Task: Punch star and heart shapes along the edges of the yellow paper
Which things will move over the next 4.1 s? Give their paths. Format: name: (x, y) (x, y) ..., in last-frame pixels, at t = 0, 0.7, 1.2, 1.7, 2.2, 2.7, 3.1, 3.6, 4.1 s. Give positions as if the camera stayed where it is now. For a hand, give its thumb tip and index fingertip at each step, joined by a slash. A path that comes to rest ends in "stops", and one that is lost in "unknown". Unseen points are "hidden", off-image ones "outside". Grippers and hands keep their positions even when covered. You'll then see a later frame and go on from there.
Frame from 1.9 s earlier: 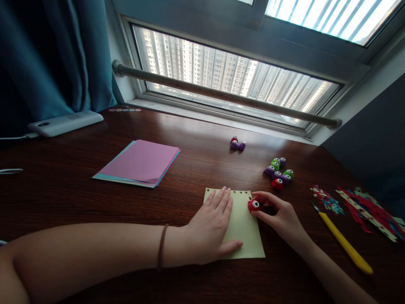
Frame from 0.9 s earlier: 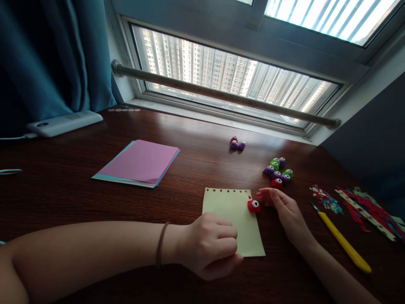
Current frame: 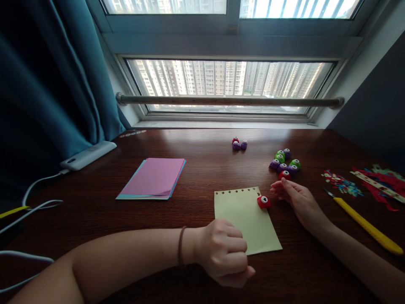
left hand: (251, 275)/(228, 267) (253, 263)/(228, 261) (251, 261)/(231, 260) (251, 257)/(233, 260) (250, 255)/(233, 260) (250, 255)/(232, 258) stops

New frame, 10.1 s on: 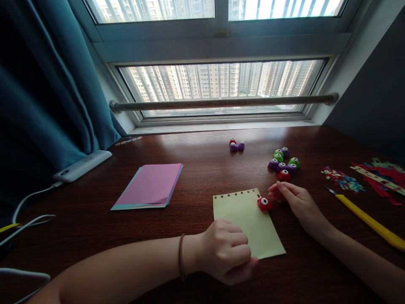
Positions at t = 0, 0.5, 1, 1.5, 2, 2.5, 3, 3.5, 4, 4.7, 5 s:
red craft punch: (264, 203) (264, 203) (264, 203) (264, 203) (266, 204) hidden hidden hidden hidden (270, 197) (279, 179)
left hand: (255, 261)/(236, 264) (254, 260)/(236, 264) (251, 231)/(251, 205) (253, 232)/(249, 204) (253, 224)/(252, 194) (330, 192)/(319, 170) (313, 177)/(304, 181) (315, 183)/(300, 188) (304, 160)/(301, 171) (256, 230)/(250, 198) (256, 230)/(250, 198)
right hand: (278, 183)/(271, 189) (277, 183)/(271, 190) (267, 208)/(263, 189) (265, 208)/(261, 193) (264, 190)/(261, 182) (261, 170)/(255, 167) (257, 188)/(256, 182) (262, 166)/(257, 166) unknown

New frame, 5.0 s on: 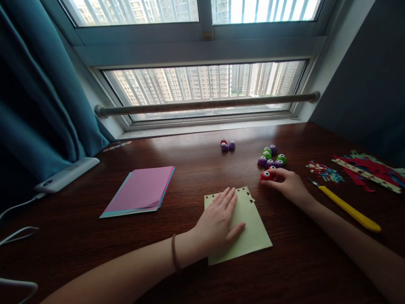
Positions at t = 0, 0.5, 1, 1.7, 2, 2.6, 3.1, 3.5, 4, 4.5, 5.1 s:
yellow paper sheet: (236, 221) (236, 221) (239, 216) (234, 216) (234, 222) (235, 223) (237, 233) (237, 234) (239, 239) (240, 241) (234, 246)
tiny yellow heart cutout: hidden hidden hidden (244, 219) (244, 219) (251, 226) (249, 230) (248, 231) (249, 229) hidden hidden
left hand: (245, 226)/(240, 196) (245, 225)/(240, 198) (249, 221)/(240, 219) (241, 219)/(250, 225) (246, 230)/(252, 240) (247, 233)/(242, 247) (250, 234)/(254, 241) (249, 234)/(256, 242) (247, 231)/(258, 238) (248, 233)/(252, 239) (236, 229)/(239, 231)
right hand: (263, 181)/(264, 174) (259, 186)/(259, 179) (253, 205)/(252, 192) (256, 227)/(252, 211) (255, 233)/(253, 211) (252, 227)/(251, 211) (251, 232)/(249, 218) (250, 231)/(248, 218) (251, 231)/(249, 223) (252, 223)/(250, 219) (328, 158)/(327, 157)

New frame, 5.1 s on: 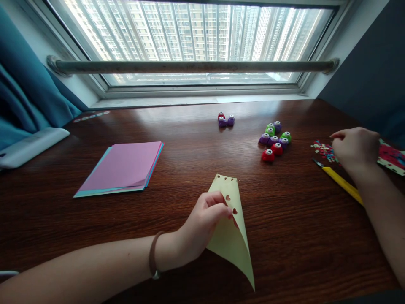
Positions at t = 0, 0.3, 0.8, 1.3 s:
yellow paper sheet: (230, 230) (227, 230) (227, 217) (229, 202)
left hand: (234, 213)/(238, 216) (234, 213)/(236, 218) (245, 210)/(249, 211) (252, 273)/(261, 260)
right hand: (337, 138)/(334, 137) (334, 131)/(333, 127) (247, 218)/(239, 204) (256, 190)/(248, 179)

